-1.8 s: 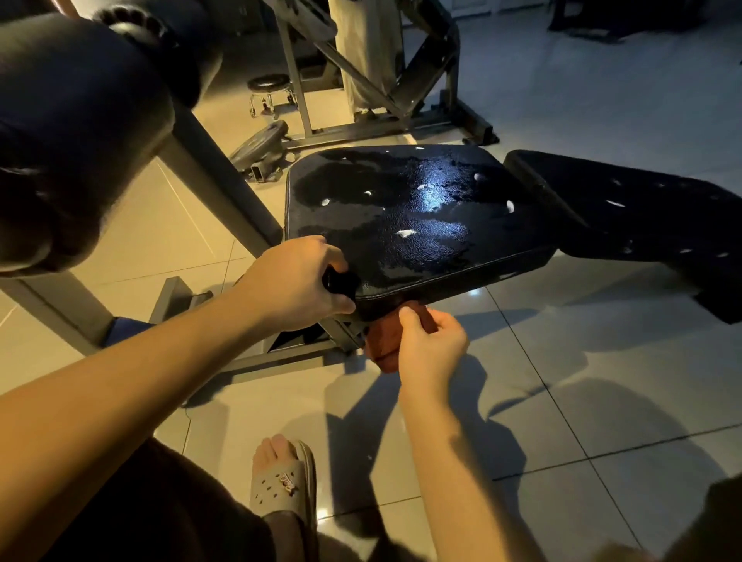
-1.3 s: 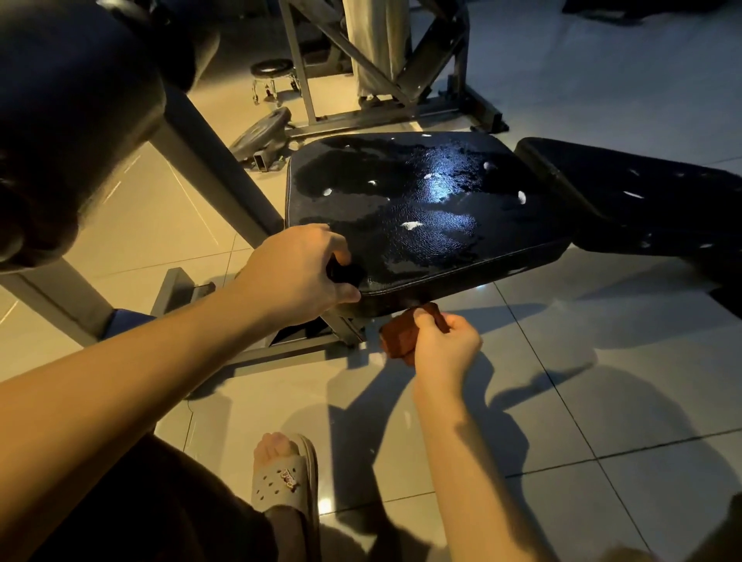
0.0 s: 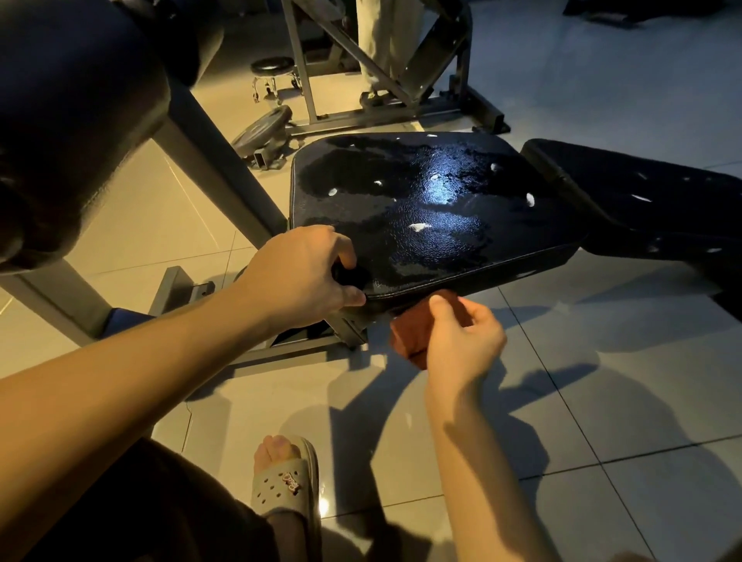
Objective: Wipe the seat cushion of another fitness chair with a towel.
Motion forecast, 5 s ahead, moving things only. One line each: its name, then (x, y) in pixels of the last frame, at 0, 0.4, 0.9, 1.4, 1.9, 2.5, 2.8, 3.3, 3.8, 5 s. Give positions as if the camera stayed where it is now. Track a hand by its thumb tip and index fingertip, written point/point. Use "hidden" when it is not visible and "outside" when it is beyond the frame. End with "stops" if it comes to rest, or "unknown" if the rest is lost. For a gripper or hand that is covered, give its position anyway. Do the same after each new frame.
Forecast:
small reddish-brown towel: (415, 328) (408, 329) (437, 328) (451, 316) (459, 313) (520, 302) (520, 303) (524, 303) (500, 311) (527, 302)
left hand: (368, 287)/(356, 262) (367, 287)/(356, 262) (366, 286)/(354, 265) (374, 285)/(362, 264) (453, 280)/(444, 244) (474, 275)/(475, 233) (478, 286)/(477, 252) (486, 273)/(484, 237) (474, 283)/(482, 240) (480, 280)/(483, 241)
right hand: (436, 296)/(447, 297) (433, 296)/(445, 298) (464, 307)/(474, 312) (477, 288)/(489, 285) (481, 285)/(493, 278) (534, 265)/(548, 263) (545, 268)/(556, 265) (545, 271)/(556, 270) (522, 272)/(532, 268) (544, 266)/(548, 266)

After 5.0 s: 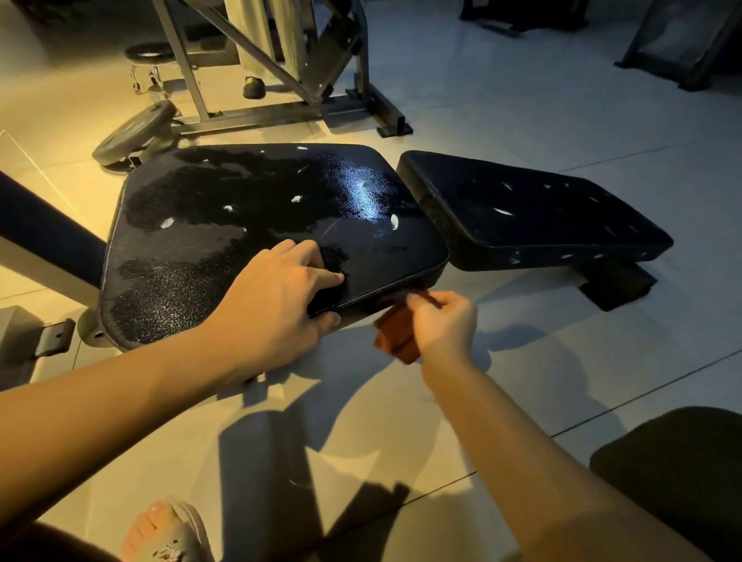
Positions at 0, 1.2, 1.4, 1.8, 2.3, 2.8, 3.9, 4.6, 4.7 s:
small reddish-brown towel: (398, 330) (411, 321) (379, 335) (380, 333) (389, 330) (443, 289) (443, 310) (396, 313) (381, 317)
left hand: (339, 318)/(341, 273) (339, 316)/(344, 273) (342, 316)/(343, 279) (343, 313)/(343, 279) (346, 314)/(343, 280) (343, 314)/(343, 274) (339, 303)/(352, 269) (309, 316)/(325, 277) (304, 320)/(318, 278)
right hand: (411, 291)/(416, 291) (427, 283)/(434, 280) (392, 291)/(403, 285) (397, 288)/(409, 281) (407, 286)/(418, 278) (457, 266)/(464, 264) (456, 285)/(467, 290) (412, 293)/(415, 293) (399, 297)/(394, 300)

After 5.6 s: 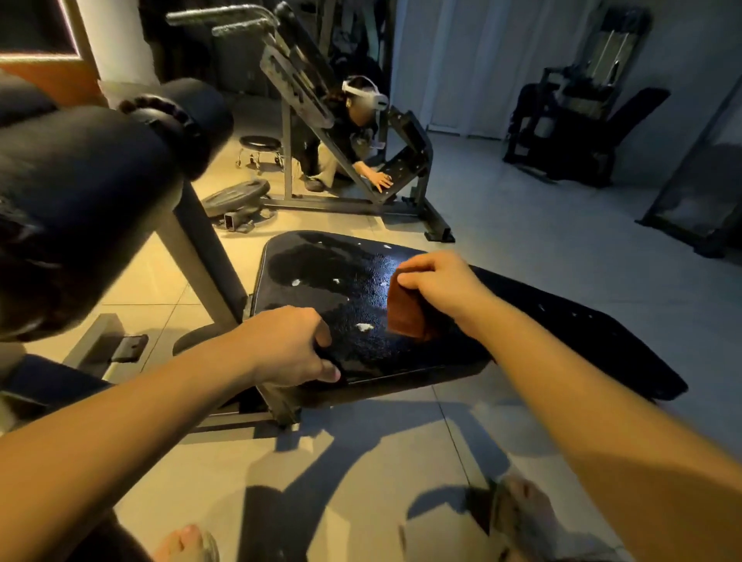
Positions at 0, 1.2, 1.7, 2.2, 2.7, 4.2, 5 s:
small reddish-brown towel: (408, 308) (371, 321) (362, 347) (331, 322) (314, 315) (302, 280) (289, 285)
left hand: (343, 370)/(330, 341) (325, 360)/(290, 330) (337, 374)/(276, 327) (345, 368)/(274, 320) (342, 376)/(270, 318) (335, 381)/(266, 320) (336, 381)/(267, 323)
right hand: (399, 277)/(390, 270) (362, 302)/(357, 293) (355, 330)/(342, 328) (326, 310)/(311, 308) (309, 303)/(294, 301) (293, 273)/(288, 269) (279, 279)/(275, 278)

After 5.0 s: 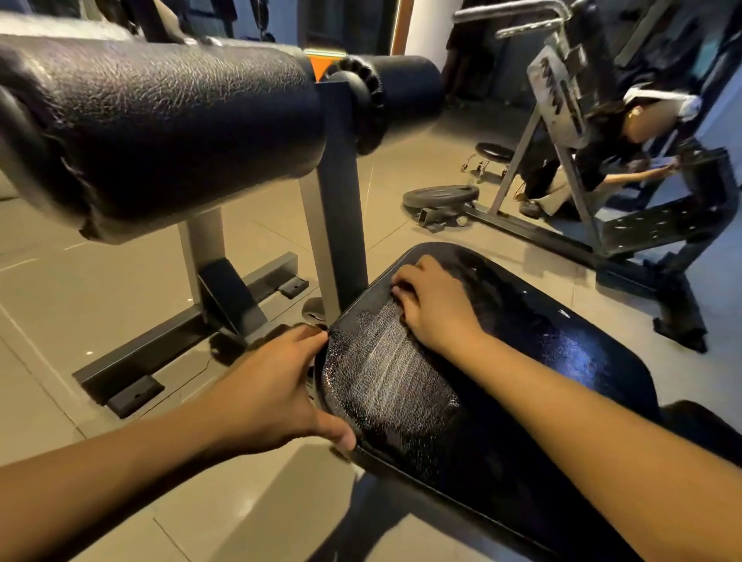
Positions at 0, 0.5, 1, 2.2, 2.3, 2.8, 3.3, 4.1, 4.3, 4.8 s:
small reddish-brown towel: (401, 297) (445, 282) (418, 270) (462, 289) (424, 305) (462, 290) (468, 292) (356, 396) (436, 324) (404, 358)
left hand: (364, 445)/(347, 326) (367, 442)/(344, 322) (370, 445)/(338, 332) (375, 448)/(337, 337) (376, 448)/(338, 337) (374, 449)/(339, 337) (371, 448)/(337, 337) (378, 445)/(340, 343) stops
right hand: (393, 286)/(391, 282) (440, 262)/(440, 259) (410, 254)/(409, 250) (457, 271)/(457, 265) (416, 288)/(415, 282) (459, 275)/(459, 269) (466, 273)/(466, 269) (344, 376)/(339, 363) (425, 304)/(424, 296) (389, 336)/(383, 324)

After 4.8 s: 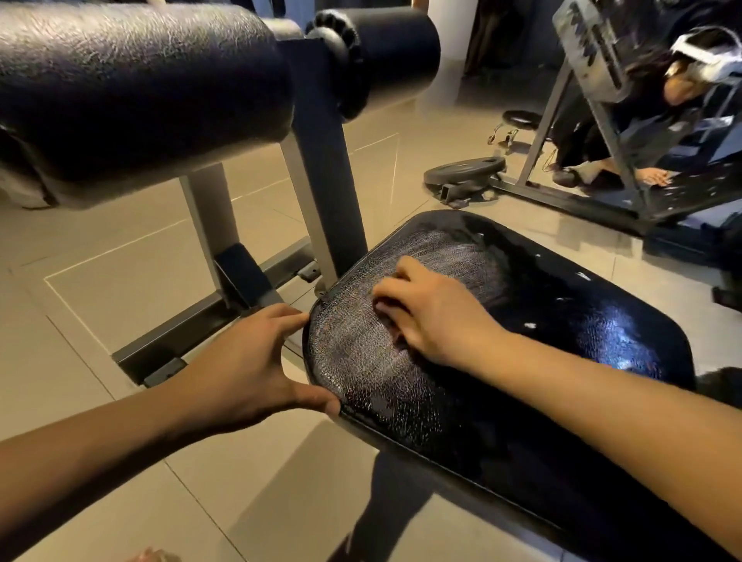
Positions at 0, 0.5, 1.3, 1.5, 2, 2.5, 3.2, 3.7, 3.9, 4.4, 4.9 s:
small reddish-brown towel: (393, 324) (355, 360) (490, 276) (364, 377) (406, 365) (392, 392) (396, 333) (363, 348) (486, 268) (486, 285) (443, 315)
right hand: (375, 302)/(371, 291) (337, 337)/(333, 323) (481, 253)/(485, 250) (348, 342)/(347, 331) (389, 338)/(388, 329) (370, 369)/(367, 355) (372, 303)/(368, 291) (340, 321)/(333, 306) (479, 254)/(482, 248) (470, 263)/(470, 256) (425, 292)/(420, 284)

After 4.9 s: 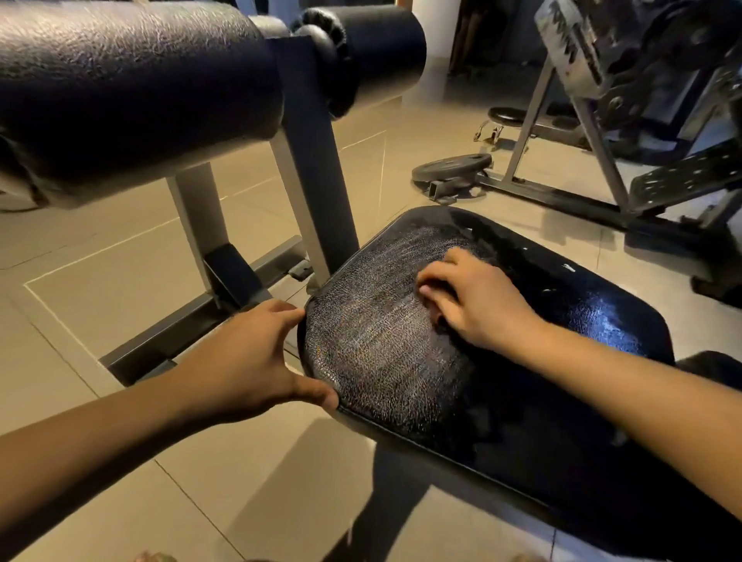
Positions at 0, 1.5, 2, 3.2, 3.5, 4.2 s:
small reddish-brown towel: (435, 308) (400, 412) (417, 394) (395, 422) (550, 329) (426, 404)
left hand: (350, 404)/(325, 306) (382, 421)/(391, 298) (381, 428)/(378, 313) (378, 426)/(364, 346) (377, 428)/(364, 345) (389, 439)/(380, 340)
right hand: (417, 286)/(412, 278) (395, 384)/(383, 371) (411, 371)/(401, 357) (384, 390)/(373, 368) (545, 314)/(542, 304) (427, 371)/(419, 354)

